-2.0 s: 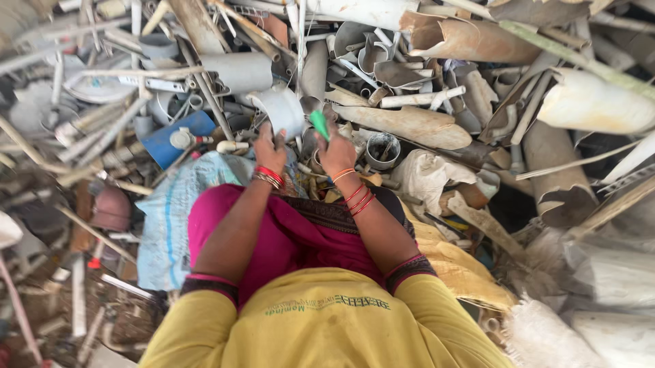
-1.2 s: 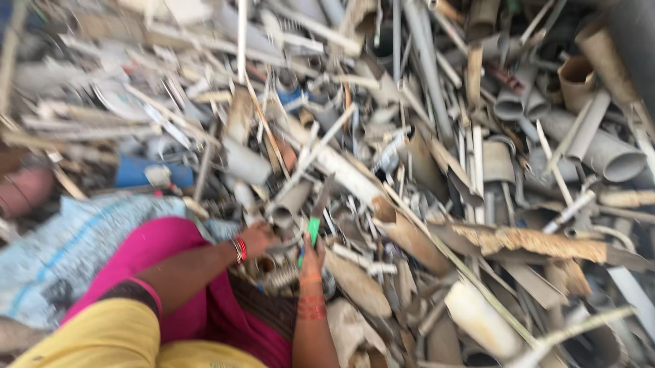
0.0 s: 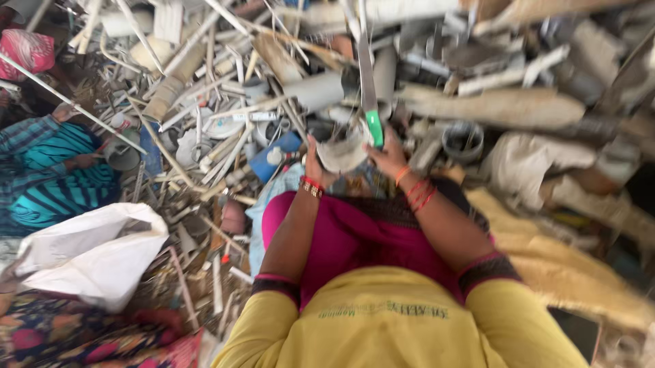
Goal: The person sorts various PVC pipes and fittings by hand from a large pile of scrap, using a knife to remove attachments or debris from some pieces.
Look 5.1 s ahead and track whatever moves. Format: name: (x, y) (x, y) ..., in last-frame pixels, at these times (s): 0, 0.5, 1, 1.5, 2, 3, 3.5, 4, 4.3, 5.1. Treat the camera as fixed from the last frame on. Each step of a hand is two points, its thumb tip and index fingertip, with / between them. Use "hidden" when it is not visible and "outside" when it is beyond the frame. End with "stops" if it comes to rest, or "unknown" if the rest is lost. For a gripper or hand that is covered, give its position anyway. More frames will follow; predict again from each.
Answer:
green-handled knife: (370, 102) (350, 160) (357, 167) (360, 165) (366, 159) (372, 150) (485, 79) (519, 127) (488, 110) (496, 108)
dirty broken PVC fitting: (343, 151) (333, 139) (335, 136) (332, 138) (327, 141) (327, 138) hidden hidden hidden hidden
left hand: (308, 137)/(339, 136) (306, 140)/(324, 135) (308, 147)/(314, 139) (305, 146)/(312, 140) (306, 151)/(310, 142) (307, 151)/(310, 145) (226, 243)/(208, 246) (268, 199)/(252, 190) (392, 194)/(395, 185) (410, 208)/(410, 202)
right hand: (363, 145)/(369, 128) (375, 176)/(375, 158) (380, 183)/(381, 168) (379, 182)/(379, 168) (384, 182)/(388, 175) (393, 171)/(403, 162) (494, 108)/(500, 93) (511, 125)/(502, 132) (470, 134)/(472, 131) (488, 114)/(492, 109)

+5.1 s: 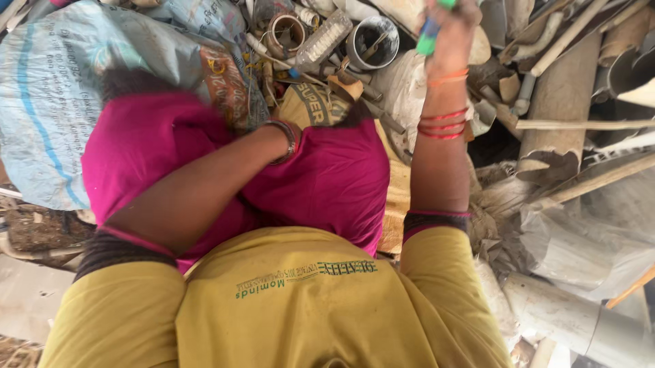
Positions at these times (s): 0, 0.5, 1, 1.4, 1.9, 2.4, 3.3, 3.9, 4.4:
green-handled knife: (444, 4) (331, 71) outside outside (270, 48) (221, 22) (236, 6) outside (243, 5)
orange broken pipe ring: hidden hidden (332, 24) (282, 6) outside outside outside outside outside
left hand: (300, 127)/(301, 115) (266, 108)/(269, 97) (285, 34)/(276, 39) outside outside outside outside outside outside
right hand: (432, 9)/(438, 3) (342, 95)/(352, 76) (358, 36)/(361, 16) (334, 46)/(340, 27) (293, 87)/(304, 59) (252, 51)/(255, 37) (270, 33)/(262, 36) (329, 11)/outside (270, 40)/(274, 27)

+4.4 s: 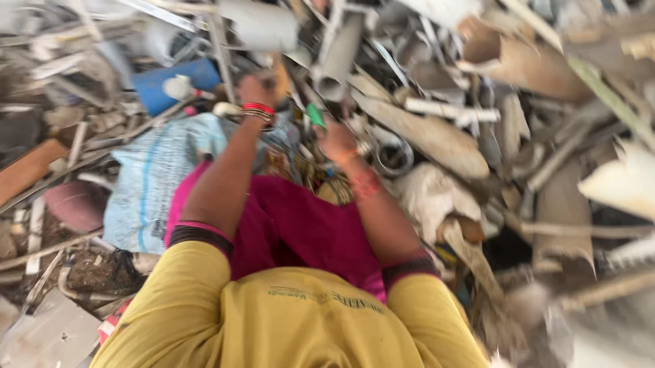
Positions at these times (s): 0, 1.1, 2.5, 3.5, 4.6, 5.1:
green-handled knife: (307, 103) (429, 146) (379, 159) (299, 124) (276, 111) (279, 127)
short gray pipe with yellow tape: (392, 155) (392, 155) (370, 127) (264, 100) (227, 75) (223, 69)
left hand: (274, 80)/(271, 78) (311, 165)/(307, 130) (286, 150)/(274, 127) (246, 103)/(225, 90) (208, 61)/(213, 63) (200, 56)/(211, 55)
right hand: (320, 125)/(324, 118) (420, 165)/(432, 167) (383, 169)/(382, 172) (321, 140)/(320, 139) (285, 139)/(286, 122) (299, 140)/(300, 125)

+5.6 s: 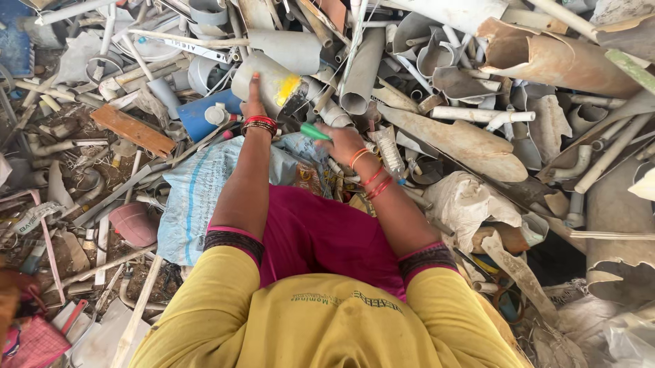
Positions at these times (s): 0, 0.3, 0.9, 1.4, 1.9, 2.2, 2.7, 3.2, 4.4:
green-handled knife: (299, 126) (297, 117) (300, 142) (307, 130) (304, 128) (308, 121) (323, 130) (319, 131) (328, 119)
short gray pipe with yellow tape: (270, 85) (288, 87) (274, 118) (265, 90) (264, 78) (266, 77) (261, 75) (270, 83) (303, 101)
left hand: (256, 75)/(257, 82) (280, 79)/(273, 78) (269, 92)/(268, 106) (253, 82)/(263, 92) (252, 78)/(255, 73) (250, 77)/(254, 71) (249, 76)/(248, 69) (262, 81)/(258, 76) (276, 94)/(264, 77)
right hand: (325, 137)/(324, 121) (317, 133)/(316, 123) (317, 149)/(317, 140) (327, 145)/(321, 134) (324, 140)/(321, 123) (332, 137)/(330, 119) (348, 141)/(350, 123) (339, 141)/(339, 124) (344, 129)/(341, 133)

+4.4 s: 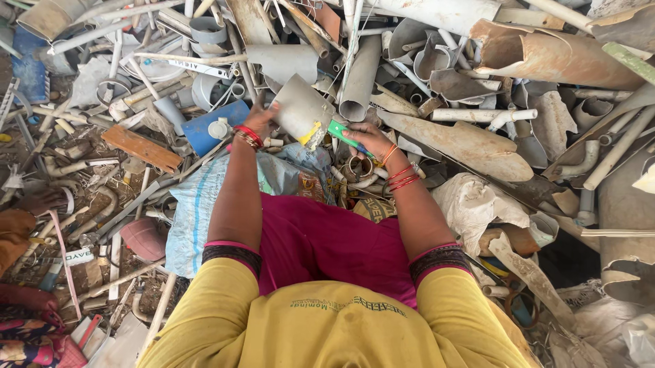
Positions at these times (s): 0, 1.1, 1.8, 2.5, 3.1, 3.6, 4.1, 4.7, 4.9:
green-handled knife: (327, 125) (327, 116) (365, 86) (317, 121) (332, 98) (349, 106) (349, 113) (351, 115) (341, 119)
short gray pipe with yellow tape: (303, 110) (288, 117) (327, 118) (301, 109) (303, 117) (320, 123) (319, 131) (309, 113) (310, 112)
left hand: (276, 106)/(265, 91) (284, 107)/(247, 128) (325, 120)/(286, 110) (276, 107)/(287, 115) (285, 111)/(293, 116) (297, 114)/(307, 120) (297, 115)/(309, 123) (300, 116)/(284, 106) (308, 117)/(279, 105)
right hand: (344, 133)/(341, 138) (334, 136)/(341, 128) (364, 109)/(362, 108) (340, 141)/(341, 122) (342, 121)/(350, 108) (354, 121)/(362, 112) (354, 127)/(359, 120) (356, 130)/(362, 117) (355, 133)/(357, 119)

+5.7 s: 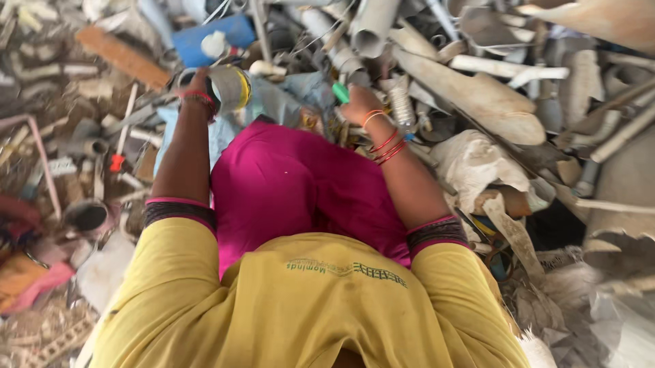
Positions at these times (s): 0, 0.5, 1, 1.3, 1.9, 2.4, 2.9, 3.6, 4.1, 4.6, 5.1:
green-handled knife: (333, 82) (256, 105) (265, 104) (259, 106) (263, 27) (281, 114) (264, 108) (265, 19) (274, 12) (281, 11) (274, 23)
short gray pipe with yellow tape: (218, 89) (231, 111) (235, 112) (231, 111) (233, 110) (228, 106) stops
left hand: (207, 66)/(191, 89) (239, 112)/(191, 109) (247, 125)/(200, 100) (245, 125)/(199, 102) (246, 118)/(195, 100) (238, 106)/(187, 99) (227, 96)/(187, 114) (225, 96)/(185, 116) (231, 108)/(202, 120) (232, 108)/(198, 117) (232, 109)/(196, 117)
right hand: (341, 105)/(349, 93) (277, 122)/(276, 107) (281, 120)/(280, 108) (269, 119)/(269, 109) (278, 58)/(288, 47) (286, 125)/(293, 123) (272, 121)/(281, 116) (267, 61)/(278, 54) (268, 60)/(278, 51) (272, 67)/(282, 52) (267, 74)/(277, 65)

